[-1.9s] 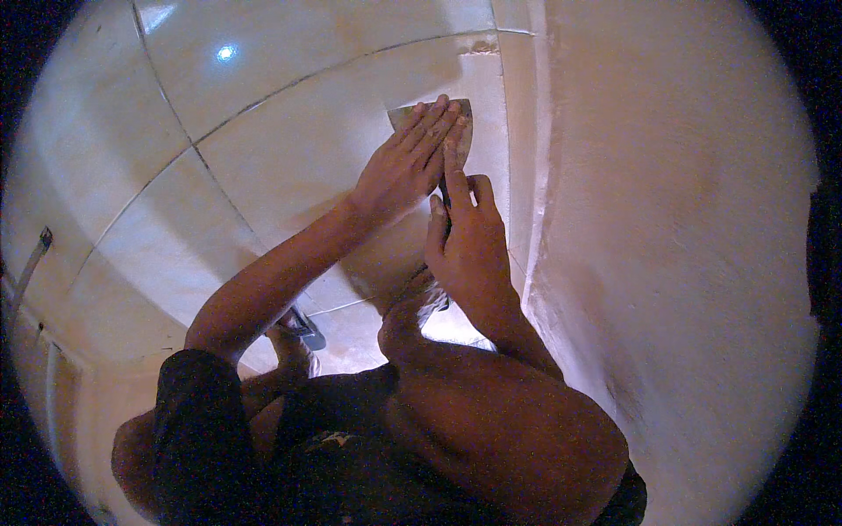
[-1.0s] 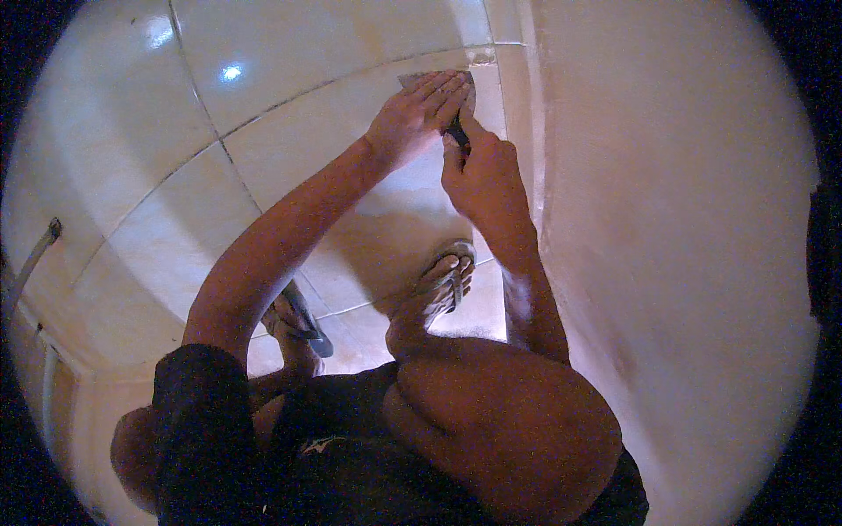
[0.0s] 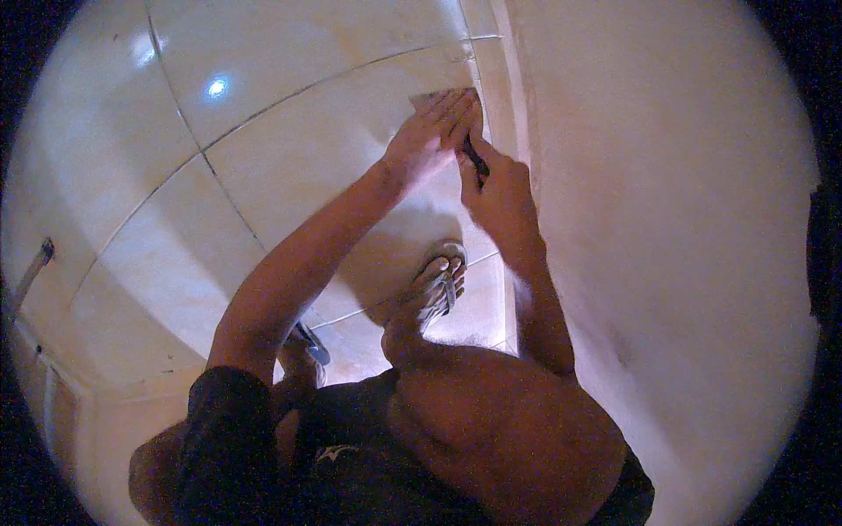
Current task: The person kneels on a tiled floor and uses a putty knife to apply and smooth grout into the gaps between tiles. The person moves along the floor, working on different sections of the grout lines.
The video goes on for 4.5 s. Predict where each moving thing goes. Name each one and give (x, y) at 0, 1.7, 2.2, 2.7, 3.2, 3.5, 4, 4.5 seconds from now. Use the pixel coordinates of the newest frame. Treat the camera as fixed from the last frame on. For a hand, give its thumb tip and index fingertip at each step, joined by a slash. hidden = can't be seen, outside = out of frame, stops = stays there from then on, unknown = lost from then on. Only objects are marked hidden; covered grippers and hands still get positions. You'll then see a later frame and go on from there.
metal putty knife with black and red handle: (460, 129) (434, 63) (456, 64) (434, 5) (431, 125) (380, 108) (426, 30) outside
left hand: (458, 136)/(473, 105) (436, 65)/(449, 36) (459, 67)/(471, 41) (436, 14)/outside (282, 127)/(324, 89) (137, 177)/(149, 137) (140, 151)/(144, 112) (198, 13)/outside
right hand: (465, 151)/(470, 135) (438, 80)/(448, 75) (459, 85)/(468, 62) (435, 23)/(442, 21) (429, 165)/(430, 133) (377, 148)/(380, 125) (424, 55)/(430, 39) outside

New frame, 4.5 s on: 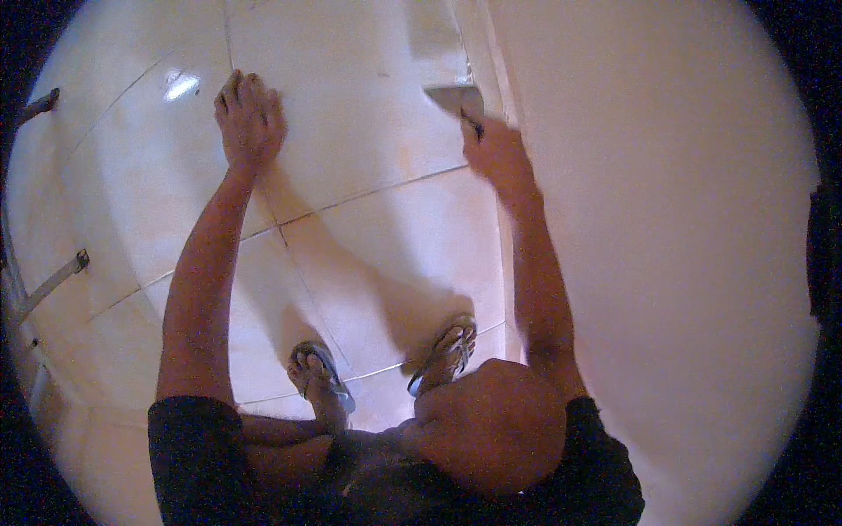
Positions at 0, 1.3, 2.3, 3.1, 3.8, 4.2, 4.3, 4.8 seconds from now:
metal putty knife with black and red handle: (464, 109) (438, 165) (433, 66) (443, 123) (523, 390) (518, 444) (501, 450) (483, 412)
left hand: (278, 93)/(260, 73) (267, 106)/(257, 85) (275, 105)/(264, 85) (271, 105)/(264, 86) (297, 445)/(284, 440) (331, 469)/(326, 456) (371, 471)/(368, 454) (463, 443)/(466, 426)
right hand: (469, 122)/(474, 114) (444, 181)/(441, 160) (432, 89)/(439, 80) (443, 147)/(446, 145) (520, 400)/(521, 398) (509, 457)/(509, 457) (491, 461)/(494, 460) (481, 419)/(480, 415)

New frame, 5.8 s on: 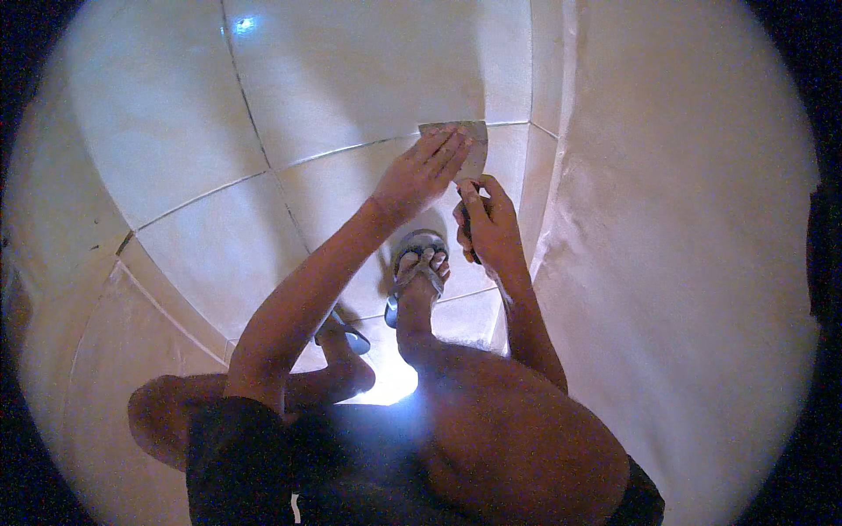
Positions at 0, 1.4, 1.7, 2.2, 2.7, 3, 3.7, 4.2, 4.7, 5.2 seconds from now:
metal putty knife with black and red handle: (464, 168) (451, 116) (447, 89) (424, 140) (427, 143) (416, 140) (403, 95) (484, 163) (484, 64) (492, 159)
left hand: (442, 173)/(465, 142) (427, 113)/(441, 83) (424, 93)/(444, 60) (412, 144)/(429, 105) (408, 142)/(429, 103) (399, 145)/(416, 104) (391, 111)/(410, 66) (468, 163)/(488, 135) (467, 70)/(484, 36) (477, 167)/(499, 135)
right hand: (462, 185)/(460, 192) (448, 121)/(441, 136) (444, 104)/(438, 118) (418, 152)/(421, 161) (421, 153)/(422, 163) (408, 156)/(409, 163) (396, 115)/(399, 126) (495, 167)/(482, 184) (491, 61)/(476, 88) (503, 163)/(485, 185)

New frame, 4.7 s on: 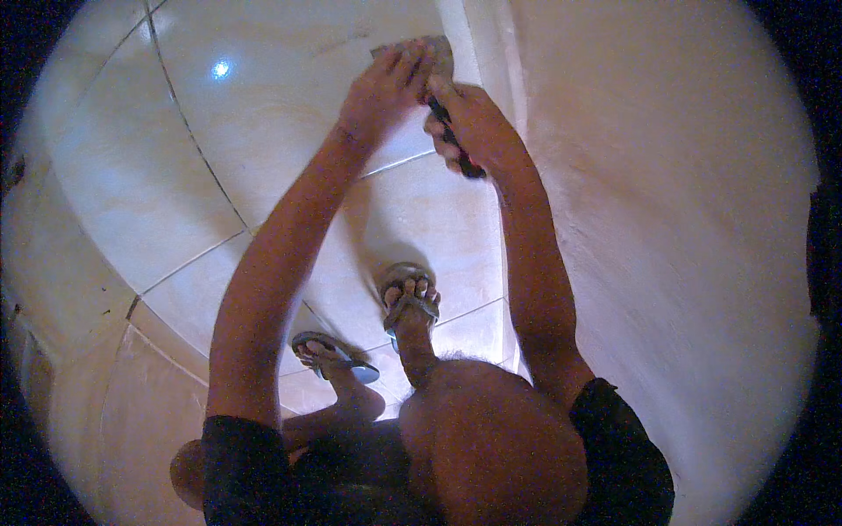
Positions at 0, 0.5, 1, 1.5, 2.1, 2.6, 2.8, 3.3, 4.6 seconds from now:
metal putty knife with black and red handle: (429, 84) (460, 177) (439, 107) (463, 159) (438, 137) (446, 113) (447, 144) (421, 119) (419, 209)
left hand: (417, 92)/(425, 54) (448, 188)/(462, 151) (429, 118)/(443, 84) (449, 165)/(464, 130) (430, 141)/(448, 107) (434, 123)/(450, 88) (433, 146)/(451, 112) (404, 126)/(423, 89) (173, 173)/(153, 160)
right hand: (430, 81)/(424, 111) (469, 180)/(456, 205) (448, 110)/(436, 134) (471, 158)/(457, 184) (447, 138)/(436, 158) (451, 116)/(441, 140) (453, 137)/(442, 162) (416, 128)/(414, 137) (422, 246)/(419, 219)

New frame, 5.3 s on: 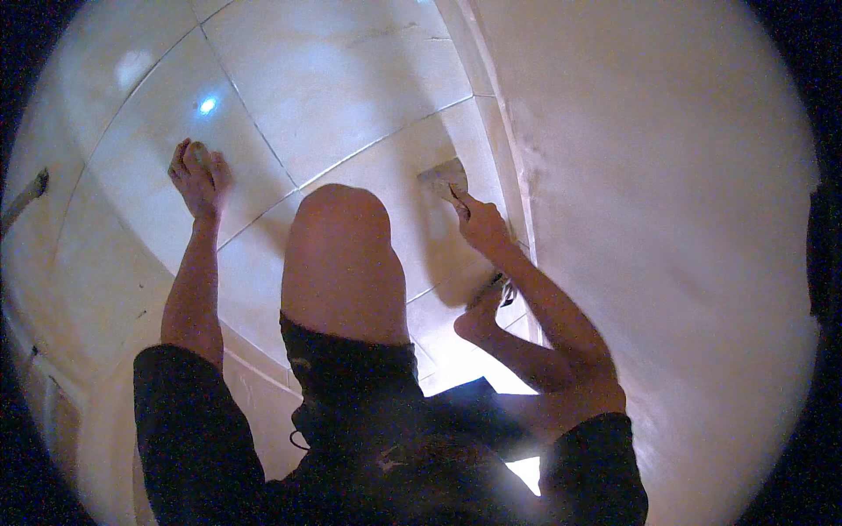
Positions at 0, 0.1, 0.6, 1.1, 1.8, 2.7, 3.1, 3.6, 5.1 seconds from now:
metal putty knife with black and red handle: (449, 187) (446, 174) (473, 168) (443, 76) (427, 56) (433, 31) (429, 14) (430, 5) (438, 9)
right hand: (458, 208)/(454, 188) (450, 194)/(447, 172) (475, 183)/(478, 167) (431, 89)/(435, 82) (420, 71)/(423, 57) (435, 48)/(437, 32) (431, 30)/(430, 11) (429, 19)/(428, 9) (431, 20)/(435, 11)

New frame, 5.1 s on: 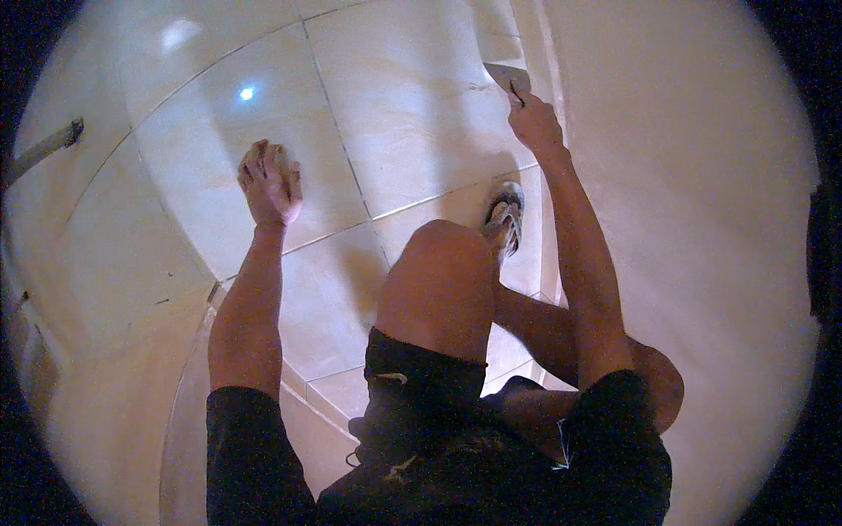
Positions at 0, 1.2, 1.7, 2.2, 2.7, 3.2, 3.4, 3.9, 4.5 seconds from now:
metal putty knife with black and red handle: (512, 85) (299, 135) (288, 132) (274, 137) (264, 116) (259, 152) (294, 213) (333, 298) (319, 252)
left hand: (292, 167)/(276, 148) (285, 171)/(263, 156) (286, 169)/(263, 154) (287, 170)/(257, 155) (291, 168)/(261, 152) (278, 165)/(255, 152) (302, 220)/(285, 214) (347, 337)/(346, 327) (345, 302)/(343, 294)
right hand: (506, 95)/(508, 84) (309, 157)/(294, 130) (294, 150)/(284, 130) (281, 151)/(287, 144) (276, 133)/(277, 117) (258, 166)/(270, 163) (300, 225)/(306, 227) (332, 312)/(337, 312) (323, 255)/(330, 280)

